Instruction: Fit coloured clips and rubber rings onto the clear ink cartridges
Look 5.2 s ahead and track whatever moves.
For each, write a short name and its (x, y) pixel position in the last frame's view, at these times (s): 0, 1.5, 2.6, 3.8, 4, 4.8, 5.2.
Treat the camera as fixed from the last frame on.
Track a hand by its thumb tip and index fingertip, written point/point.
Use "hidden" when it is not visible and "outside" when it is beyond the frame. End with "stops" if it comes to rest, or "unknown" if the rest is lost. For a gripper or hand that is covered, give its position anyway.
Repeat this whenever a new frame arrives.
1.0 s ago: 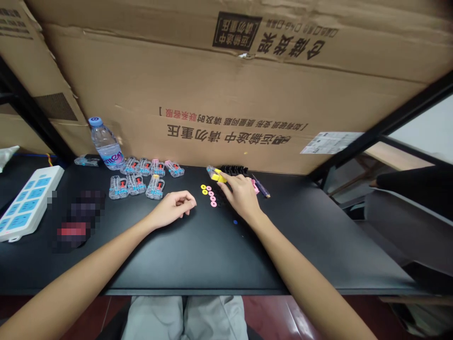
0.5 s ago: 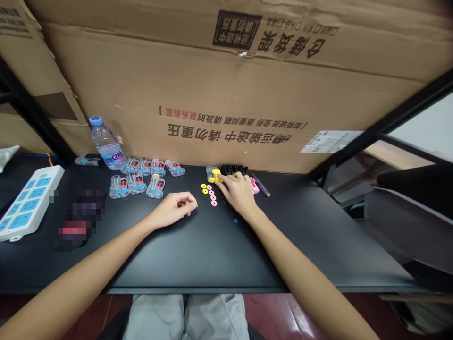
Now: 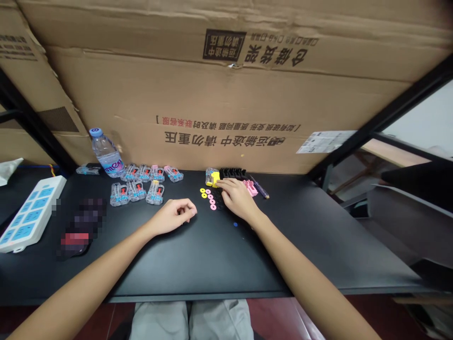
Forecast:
clear cartridge with yellow cap: (155, 193) (172, 195) (174, 186) stops
yellow clip: hidden (212, 194) (191, 209) stops
yellow rubber ring: (204, 195) (204, 195) (203, 196) (197, 205) (197, 204) hidden hidden
left hand: (197, 211)/(195, 217) (187, 203)/(185, 192) (194, 224)/(191, 201) (196, 225)/(197, 202) (196, 224)/(196, 201) (193, 224)/(197, 193) (192, 209)/(199, 199)
right hand: (224, 190)/(212, 185) (215, 191)/(216, 197) (205, 198)/(203, 196) (198, 205)/(195, 204) (197, 205)/(197, 200) (203, 202)/(198, 200) (199, 208)/(194, 207)

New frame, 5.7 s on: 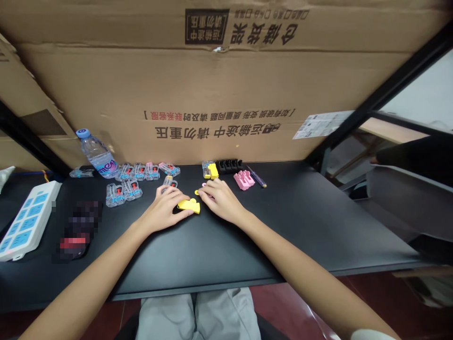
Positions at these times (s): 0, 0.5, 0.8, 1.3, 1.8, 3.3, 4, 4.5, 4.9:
clear cartridge with yellow cap: (168, 182) (168, 182) (168, 182) (168, 182) (168, 182) (177, 194) (178, 190) (186, 189) (186, 191)
yellow clip: (189, 205) (189, 207) (190, 208) (191, 208) (192, 208) (203, 181) (208, 183) (202, 189) (200, 192)
yellow rubber ring: (197, 192) (199, 194) (200, 196) (195, 203) hidden hidden hidden hidden hidden
left hand: (193, 212)/(191, 202) (192, 213)/(189, 204) (193, 216)/(189, 206) (193, 215)/(191, 205) (194, 215)/(192, 204) (178, 197)/(176, 181) (181, 196)/(179, 186) (191, 198)/(190, 189) (192, 201)/(191, 191)
right hand: (198, 193)/(197, 197) (200, 194)/(199, 195) (200, 197)/(199, 201) (195, 203)/(191, 202) (194, 203)/(190, 199) (203, 188)/(204, 181) (202, 189)/(206, 174) (195, 196)/(198, 184) (194, 199)/(197, 186)

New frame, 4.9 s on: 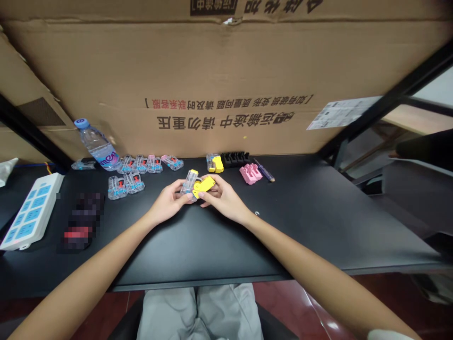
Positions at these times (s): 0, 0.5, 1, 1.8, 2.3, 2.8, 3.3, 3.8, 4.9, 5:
clear cartridge with yellow cap: (190, 185) (190, 185) (190, 184) (194, 177) (190, 181) (193, 176) (190, 180) (192, 179) (195, 170) (196, 166)
yellow clip: (204, 186) (204, 187) (202, 188) (201, 182) (197, 186) (201, 181) (198, 184) (200, 183) (199, 170) (200, 167)
left hand: (195, 195)/(194, 184) (195, 196)/(195, 185) (194, 196)/(196, 184) (195, 191)/(192, 195) (199, 198)/(193, 204) (194, 190)/(190, 201) (197, 196)/(193, 205) (199, 196)/(195, 206) (181, 185)/(181, 169) (181, 184)/(181, 168)
right hand: (198, 194)/(201, 180) (195, 196)/(200, 184) (195, 195)/(198, 182) (202, 185)/(200, 182) (198, 189)/(196, 189) (203, 184)/(204, 172) (202, 187)/(205, 165) (200, 189)/(203, 165) (197, 194)/(195, 177) (198, 190)/(197, 174)

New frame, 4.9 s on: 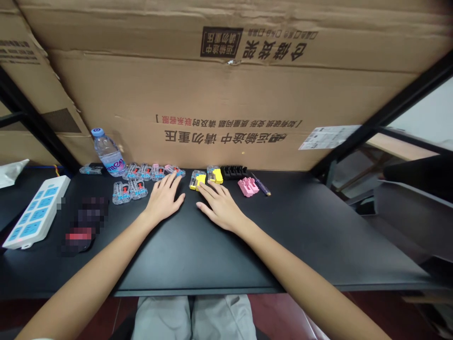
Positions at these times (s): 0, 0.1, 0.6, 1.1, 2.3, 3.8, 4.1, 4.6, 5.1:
clear cartridge with pink cap: (176, 171) (175, 171) (180, 186) (181, 194) (178, 195) (176, 184) stops
pink clip: (245, 188) (245, 188) (245, 188) (248, 183) (244, 184) (193, 205) stops
pink rubber ring: hidden hidden hidden (215, 205) (215, 205) (214, 204) (203, 208) (199, 204) (197, 204)
left hand: (182, 194)/(183, 179) (182, 192)/(183, 177) (179, 197)/(184, 187) (182, 201)/(183, 195) (180, 201)/(183, 193) (196, 226)/(194, 198) stops
right hand: (197, 203)/(196, 187) (198, 199)/(198, 184) (201, 193)/(200, 178) (237, 179)/(237, 175) (238, 183)/(239, 182) (215, 203)/(213, 207) (205, 211)/(201, 211) (204, 208)/(198, 208) (196, 204)/(194, 203)

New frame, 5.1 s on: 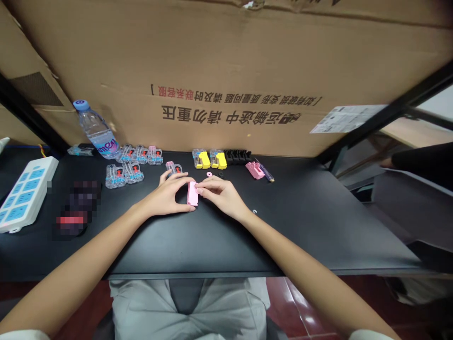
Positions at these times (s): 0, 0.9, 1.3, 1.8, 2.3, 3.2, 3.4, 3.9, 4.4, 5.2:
clear cartridge with pink cap: (173, 169) (173, 169) (173, 169) (173, 169) (173, 169) (173, 169) (173, 169) (173, 169) (173, 169) (184, 184)
pink clip: (193, 194) (195, 190) (199, 184) (192, 190) (191, 191) (191, 192) (192, 192) (194, 194) (199, 199) (217, 198)
pink rubber ring: (214, 184) (214, 184) (214, 184) (214, 184) (202, 194) (195, 193) (196, 193) hidden hidden hidden
left hand: (194, 209)/(197, 185) (197, 208)/(196, 182) (199, 204)/(199, 167) (194, 203)/(196, 180) (193, 203)/(195, 181) (194, 204)/(197, 182) (194, 204)/(197, 182) (195, 205)/(200, 182) (195, 208)/(203, 184) (186, 188)/(184, 168)
right hand: (196, 190)/(194, 188) (203, 194)/(194, 185) (199, 188)/(199, 192) (219, 176)/(215, 182) (203, 194)/(200, 195) (194, 195)/(194, 194) (193, 195)/(195, 192) (196, 191)/(199, 186) (197, 196)/(193, 179) (208, 178)/(211, 198)

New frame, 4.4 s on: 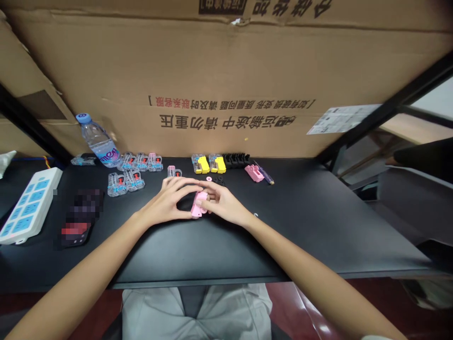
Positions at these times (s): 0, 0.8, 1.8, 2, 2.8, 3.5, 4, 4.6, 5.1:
clear cartridge with pink cap: (174, 173) (184, 191) (186, 191) (185, 186) (190, 183) stops
pink clip: (200, 204) (217, 203) (207, 188) (209, 186) (204, 188) stops
left hand: (196, 214)/(203, 189) (186, 194)/(184, 174) (192, 200)/(193, 185) (192, 196)/(193, 179) (195, 195)/(196, 183) (194, 195)/(196, 183) stops
right hand: (197, 201)/(194, 185) (208, 183)/(211, 203) (202, 192)/(201, 181) (203, 194)/(201, 182) (198, 192)/(198, 180) (198, 192)/(199, 186) stops

